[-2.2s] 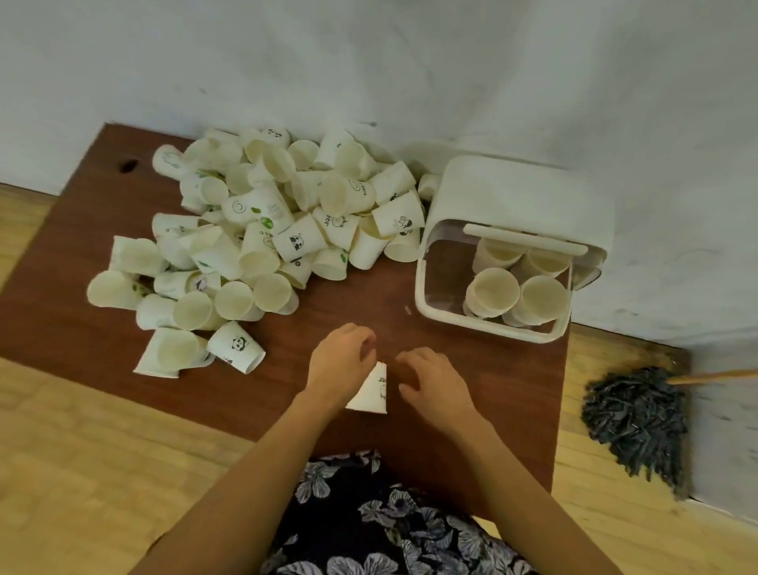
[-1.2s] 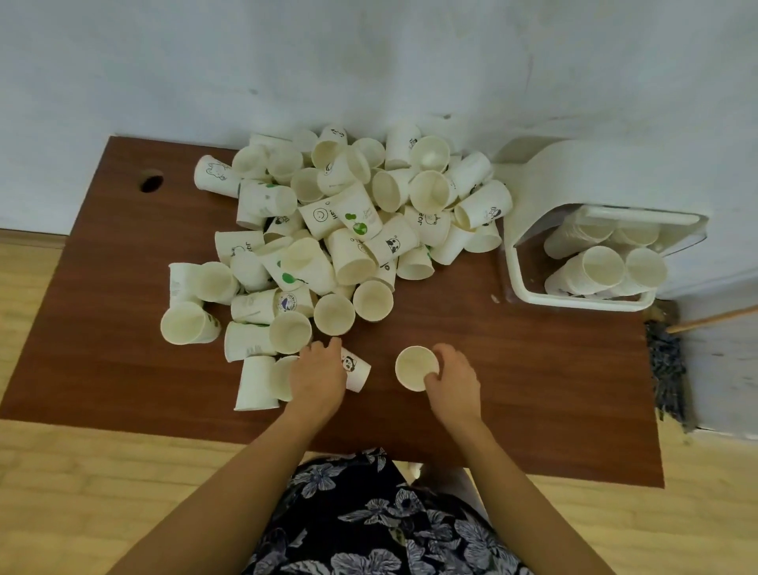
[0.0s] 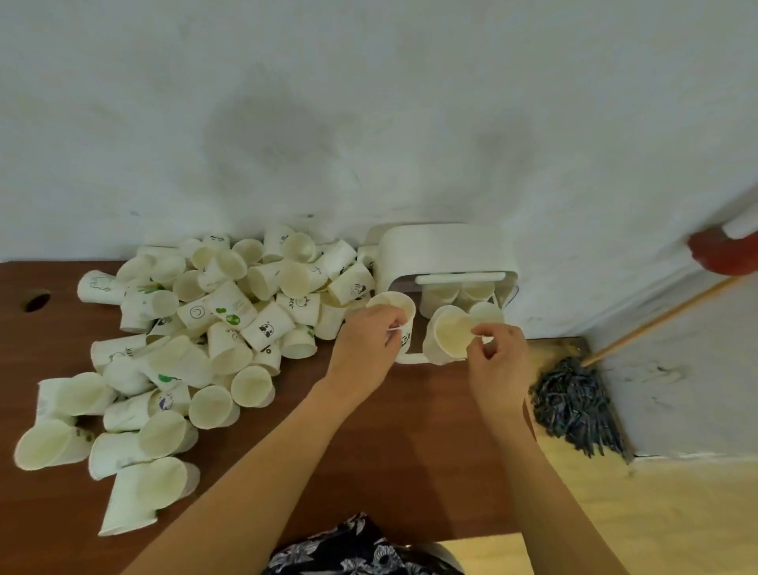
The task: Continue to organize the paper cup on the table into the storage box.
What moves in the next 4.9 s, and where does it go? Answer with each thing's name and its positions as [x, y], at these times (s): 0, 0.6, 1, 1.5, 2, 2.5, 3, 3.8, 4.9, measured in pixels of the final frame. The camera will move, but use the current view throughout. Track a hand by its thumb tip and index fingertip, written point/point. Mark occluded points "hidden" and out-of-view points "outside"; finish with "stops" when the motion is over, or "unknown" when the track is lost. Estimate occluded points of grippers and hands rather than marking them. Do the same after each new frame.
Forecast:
white paper cup: [451, 337] [505, 311] [491, 311] [486, 314] [485, 314] [485, 314] [485, 314] [485, 314] hidden
paper cup with panda print: [393, 318] [459, 309] [451, 309] [452, 319] [449, 320] [449, 320] [449, 320] [449, 320] hidden
paper cup with black print: [352, 283] [352, 283] [352, 283] [352, 283] [352, 283] [352, 283] [342, 286] [419, 307] [489, 311]
paper cup with line drawing: [301, 279] [301, 279] [301, 279] [301, 279] [301, 279] [301, 279] [303, 276] [362, 302] [448, 315]
left hand: [395, 329]/[403, 317] [470, 324]/[472, 318] [465, 318]/[463, 318] [464, 322]/[459, 327] [433, 315]/[432, 313] [315, 292]/[309, 282] [310, 281]/[310, 274] [368, 318]/[371, 308] [462, 324]/[459, 325]
right hand: [479, 342]/[474, 331] [527, 319]/[518, 309] [506, 320]/[501, 311] [493, 328]/[487, 328] [461, 323]/[453, 318] [366, 300]/[364, 286] [349, 288]/[359, 267] [424, 328]/[425, 320] [493, 321]/[486, 321]

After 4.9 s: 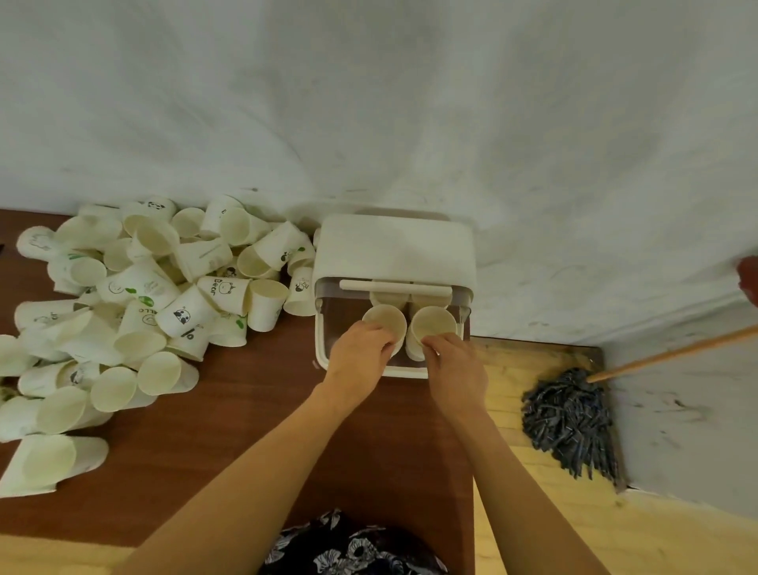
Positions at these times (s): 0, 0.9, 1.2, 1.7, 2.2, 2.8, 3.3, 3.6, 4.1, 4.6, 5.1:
white paper cup: [267, 303] [267, 303] [267, 303] [268, 296] [263, 320] [346, 338] [443, 331] [436, 329] [435, 327] stops
paper cup with panda print: [186, 313] [186, 313] [189, 313] [196, 313] [203, 314] [273, 326] [375, 326] [383, 314] [385, 323] stops
left hand: [390, 343]/[391, 343] [239, 333]/[241, 320] [196, 323]/[196, 292] [193, 325]/[201, 287] [188, 316]/[186, 305] [258, 351]/[267, 338] [374, 348]/[377, 341] [388, 334]/[389, 328] [388, 338]/[391, 337] [379, 338]/[382, 341] [397, 341]/[390, 332]
right hand: [430, 345]/[425, 342] [302, 346]/[302, 333] [265, 324]/[272, 305] [248, 315]/[255, 306] [253, 325]/[257, 321] [330, 362]/[334, 348] [439, 361]/[437, 350] [435, 354]/[430, 345] [427, 351]/[425, 343] [426, 351]/[422, 346] [424, 346]/[418, 343]

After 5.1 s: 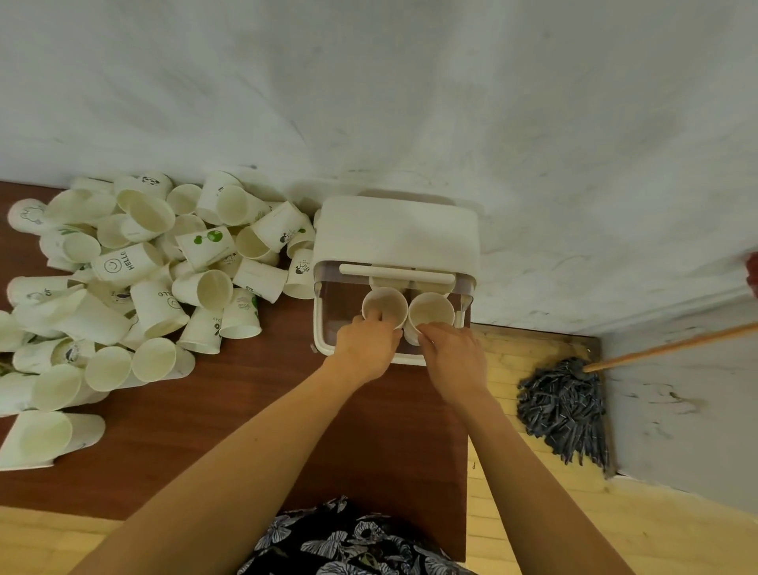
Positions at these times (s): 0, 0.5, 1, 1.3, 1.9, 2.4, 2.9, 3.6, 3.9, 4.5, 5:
paper cup with green print: [203, 289] [203, 289] [205, 290] [211, 291] [224, 280] [312, 302] [379, 305] [386, 306] [381, 309] [382, 320] [378, 322]
paper cup with green print: [239, 314] [239, 314] [239, 314] [247, 319] [270, 320] [389, 322] [441, 317] [430, 315] [427, 316] [428, 326] [422, 328]
left hand: [397, 328]/[389, 319] [280, 319]/[281, 316] [185, 310]/[199, 289] [172, 295]/[187, 287] [197, 299]/[195, 299] [303, 328]/[312, 319] [382, 336]/[387, 328] [401, 311]/[398, 318] [395, 320]/[387, 329] [397, 334]/[394, 328] [249, 346]/[255, 338]
right hand: [424, 335]/[418, 330] [325, 327]/[321, 324] [258, 317]/[262, 309] [243, 320]/[248, 307] [268, 319]/[276, 302] [369, 347]/[374, 330] [433, 348]/[430, 336] [423, 331]/[418, 335] [420, 338]/[414, 334] [417, 343]/[413, 331] [294, 355]/[293, 351]

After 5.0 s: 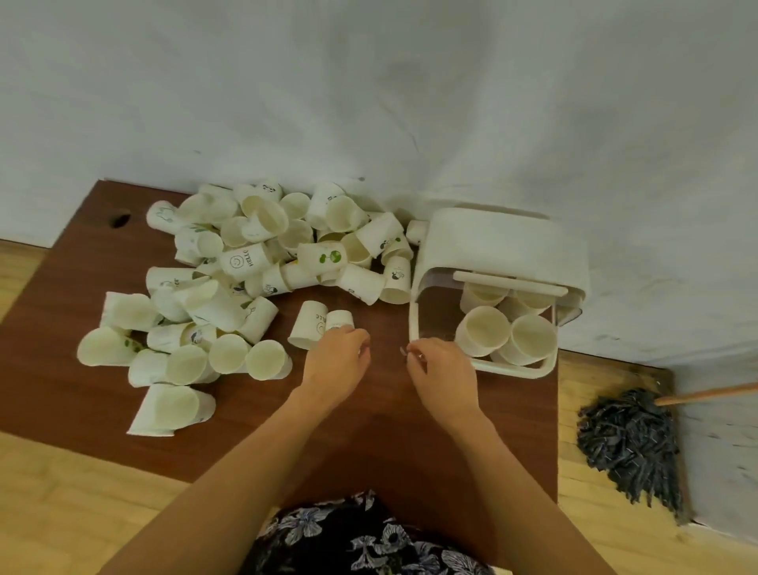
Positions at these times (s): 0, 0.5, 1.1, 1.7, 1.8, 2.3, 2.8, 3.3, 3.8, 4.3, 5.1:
paper cup with percent sign: [340, 320] [340, 320] [357, 332] [490, 331] [520, 334] [558, 328] [539, 332] stops
white paper cup: [269, 360] [277, 351] [278, 313] [397, 310] [427, 312] [497, 318] [490, 322] [486, 329] stops
paper cup with hello smiley: [308, 325] [308, 325] [308, 325] [308, 325] [308, 325] [308, 325] [308, 325] [308, 325] [308, 325] [325, 314] [357, 293]
paper cup with bear print: [361, 283] [361, 283] [361, 283] [361, 283] [361, 283] [361, 283] [361, 283] [361, 283] [361, 283] [360, 282] [411, 287]
left hand: [367, 341]/[369, 334] [284, 358]/[285, 354] [272, 321]/[276, 318] [390, 335]/[397, 322] [424, 339]/[432, 328] [504, 335]/[503, 335] [495, 339]/[495, 339] [480, 330]/[480, 323] [318, 316]/[318, 304] [304, 320]/[319, 301] [321, 302]/[337, 277]
right hand: [411, 352]/[407, 348] [344, 362]/[339, 362] [349, 340]/[349, 344] [477, 358]/[485, 344] [512, 363]/[517, 347] [560, 354]/[556, 343] [537, 354]/[529, 354] [518, 343]/[514, 339] [383, 317]/[381, 316] [370, 291]/[381, 282] [410, 303]/[413, 293]

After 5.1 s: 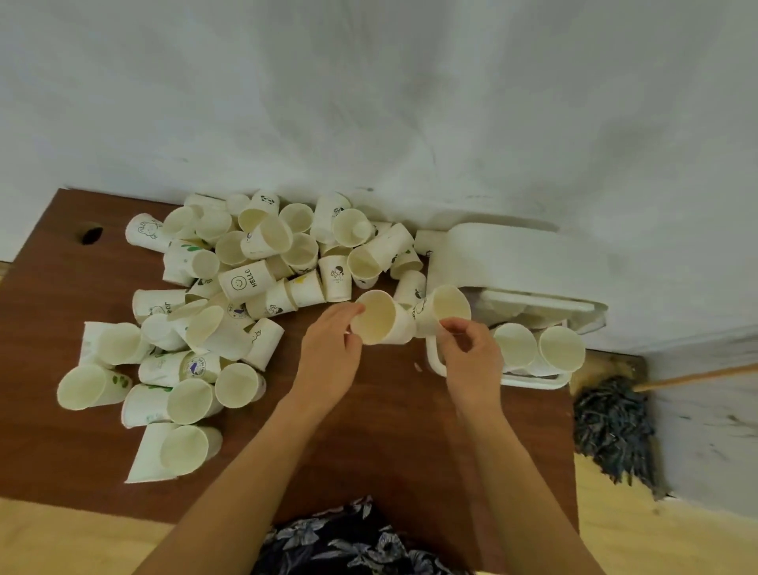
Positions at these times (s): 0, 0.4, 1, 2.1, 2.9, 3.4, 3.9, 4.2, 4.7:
paper cup with hello smiley: [383, 318] [479, 326] [540, 339] [516, 341] [515, 340] [515, 340] [515, 340] [515, 340] hidden
paper cup with bear print: [442, 311] [561, 344] [603, 350] [564, 347] [562, 347] [562, 347] [562, 347] [562, 347] hidden
paper cup with green globe print: [332, 275] [332, 275] [332, 275] [332, 275] [332, 275] [352, 368] [338, 380] [371, 365] [553, 369]
white paper cup: [240, 385] [240, 385] [240, 385] [240, 385] [240, 385] [238, 371] [275, 375] [314, 356] [453, 343]
left hand: [349, 331]/[363, 303] [470, 360]/[471, 350] [540, 361]/[535, 349] [526, 360]/[505, 353] [345, 376]/[345, 375] [253, 382]/[257, 368] [276, 373]/[285, 363] [306, 361]/[311, 348] [457, 368]/[463, 354]
right hand: [443, 329]/[445, 317] [556, 372]/[557, 361] [610, 379]/[608, 374] [566, 367]/[555, 362] [413, 396]/[412, 382] [375, 381]/[377, 374] [348, 375]/[362, 372] [378, 365]/[383, 358] [534, 391]/[538, 374]

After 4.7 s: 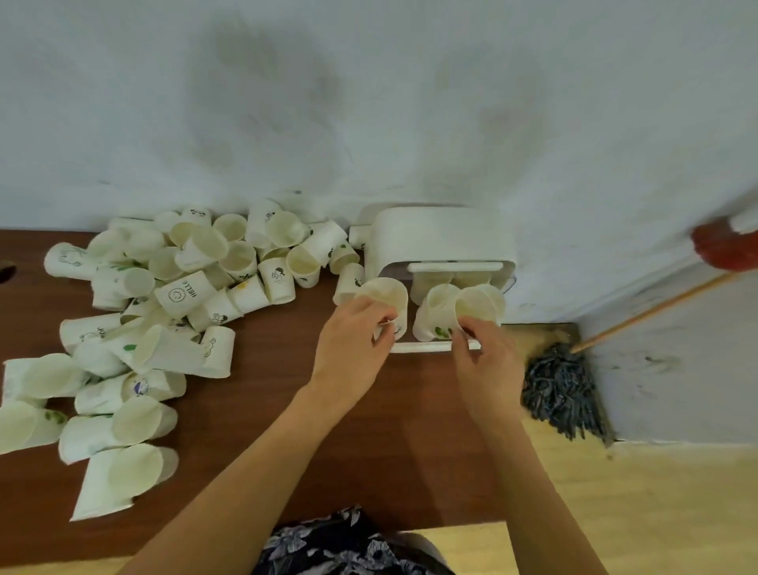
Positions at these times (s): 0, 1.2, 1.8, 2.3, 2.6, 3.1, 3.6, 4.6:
paper cup with green globe print: [469, 312] [486, 299] stops
white paper cup: [384, 306] [452, 295] [443, 302] stops
paper cup with yellow print: [248, 295] [248, 295] [248, 295] [248, 295] [248, 295] [248, 295] [262, 292] [299, 296]
white paper cup: [303, 267] [303, 267] [303, 267] [303, 267] [303, 267] [303, 267] [312, 279] [374, 300]
left hand: [388, 325]/[392, 312] [468, 305]/[462, 308] [463, 313]/[457, 316] [371, 319]/[371, 316] [287, 312]/[286, 305] [232, 309]/[234, 288] [247, 315]/[241, 299] [300, 295]/[301, 292]
right hand: [456, 333]/[458, 319] [490, 311]/[482, 315] [483, 318]/[475, 318] [414, 319]/[405, 312] [350, 312]/[343, 304] [303, 281]/[300, 261] [310, 296]/[305, 287] [373, 316]/[370, 306]

